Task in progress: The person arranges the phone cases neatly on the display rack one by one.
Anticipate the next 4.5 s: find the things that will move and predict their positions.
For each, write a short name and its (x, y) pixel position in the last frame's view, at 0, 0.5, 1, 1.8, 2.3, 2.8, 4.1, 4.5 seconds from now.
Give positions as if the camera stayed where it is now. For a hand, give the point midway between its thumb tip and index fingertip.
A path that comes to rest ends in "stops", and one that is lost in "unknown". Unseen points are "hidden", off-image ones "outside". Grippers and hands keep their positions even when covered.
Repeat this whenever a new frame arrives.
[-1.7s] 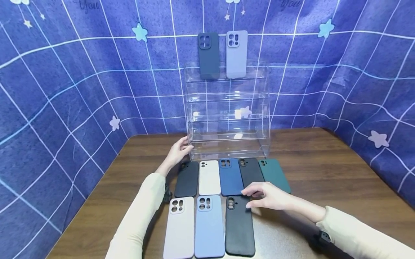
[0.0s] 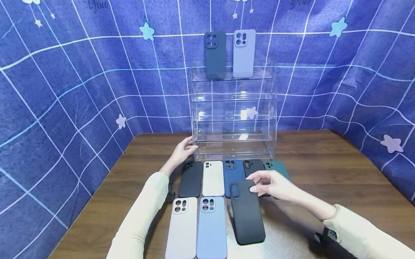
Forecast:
black phone case: (247, 212) (249, 188) (255, 161) (258, 116) (258, 95) (259, 72) (248, 76) (247, 76)
right hand: (244, 186) (250, 165) (258, 137) (265, 95) (267, 75) (268, 54) (254, 62) (256, 65)

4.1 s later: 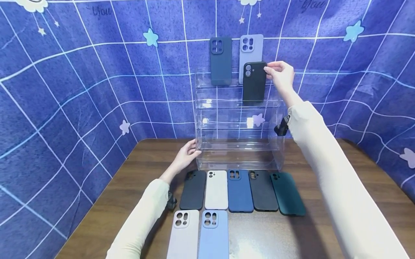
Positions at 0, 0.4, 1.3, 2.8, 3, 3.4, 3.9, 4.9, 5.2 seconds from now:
right hand: (261, 67) (264, 71) (264, 85) (244, 141) (240, 152) (229, 171) (215, 198) (217, 216) (218, 222)

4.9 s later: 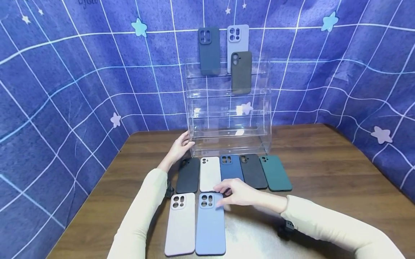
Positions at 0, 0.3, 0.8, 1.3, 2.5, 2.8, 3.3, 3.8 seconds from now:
light blue phone case: (210, 223) (211, 224) (211, 226) (212, 222) (225, 199) (225, 193) (227, 176) (228, 157)
right hand: (210, 197) (211, 202) (214, 207) (217, 203) (222, 172) (223, 167) (227, 152) (232, 135)

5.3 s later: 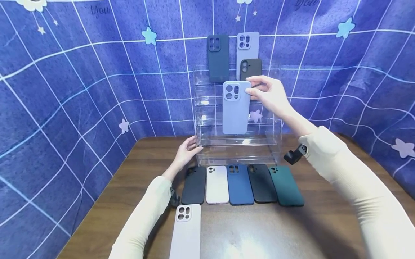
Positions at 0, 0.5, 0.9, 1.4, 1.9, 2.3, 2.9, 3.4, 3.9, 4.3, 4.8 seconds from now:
light blue phone case: (236, 107) (233, 91) (230, 81) (227, 72) (223, 78) stops
right hand: (242, 84) (237, 69) (235, 59) (235, 54) (228, 59) (229, 64) (232, 71) (240, 80) (256, 90) (270, 102) (276, 120)

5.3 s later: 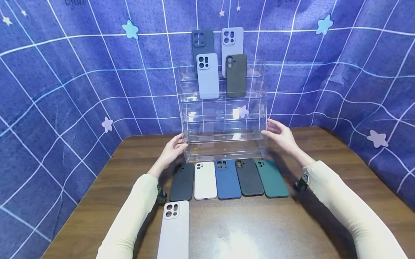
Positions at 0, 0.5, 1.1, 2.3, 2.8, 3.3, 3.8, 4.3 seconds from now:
left hand: (181, 139) (180, 139) (181, 140) (176, 165) (170, 188) (164, 202) stops
right hand: (261, 125) (260, 132) (259, 136) stops

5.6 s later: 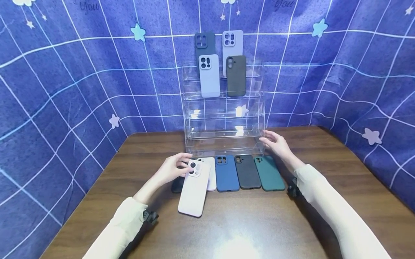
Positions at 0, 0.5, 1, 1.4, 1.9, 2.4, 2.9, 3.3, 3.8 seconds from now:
pale pink phone case: (195, 188) (203, 173) (210, 147) (216, 132) (222, 118) (227, 104) (230, 93) (232, 88) (235, 96)
left hand: (188, 163) (195, 151) (197, 128) (203, 113) (210, 99) (214, 86) (215, 77) (218, 75) (223, 81)

